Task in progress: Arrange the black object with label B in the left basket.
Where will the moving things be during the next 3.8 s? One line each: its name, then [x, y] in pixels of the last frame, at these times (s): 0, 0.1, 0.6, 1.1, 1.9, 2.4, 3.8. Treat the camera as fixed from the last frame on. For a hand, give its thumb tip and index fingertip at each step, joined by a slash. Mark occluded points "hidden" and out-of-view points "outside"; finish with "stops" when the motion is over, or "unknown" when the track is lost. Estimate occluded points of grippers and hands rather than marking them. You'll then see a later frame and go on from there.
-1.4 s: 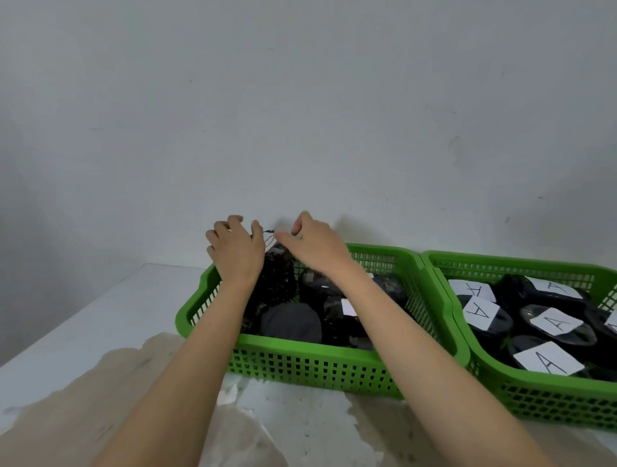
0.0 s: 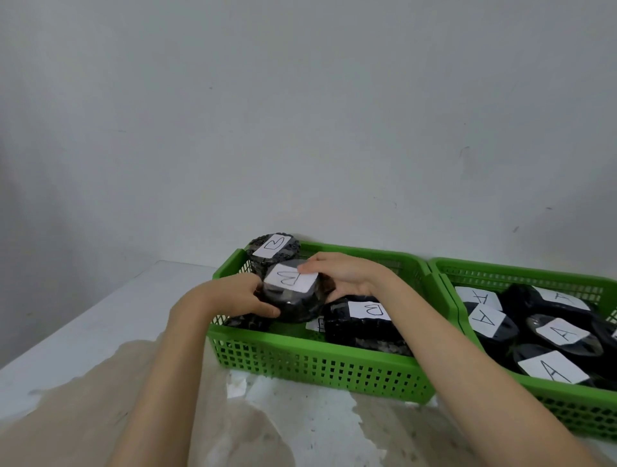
round black package labeled B: [293, 290] [294, 308] [295, 324] [300, 326] [300, 326] [300, 326] hidden
small black package labeled B: [247, 322] [247, 322] [253, 301] [259, 282] [249, 317] hidden [259, 319]
rectangular black package labeled B: [366, 324] [366, 324] [366, 324] [366, 324] [366, 324] [370, 326] [410, 318]
left hand: [281, 309]/[272, 301] [264, 310]/[251, 314] [256, 325]/[250, 317] [241, 272]/[242, 275] [240, 314]/[244, 311] [327, 302]/[332, 295] [375, 329]/[359, 301]
right hand: [296, 271]/[298, 276] [295, 288]/[299, 293] [302, 311]/[295, 304] [285, 260]/[291, 264] [270, 302]/[259, 302] [367, 346]/[362, 339] [414, 300]/[399, 284]

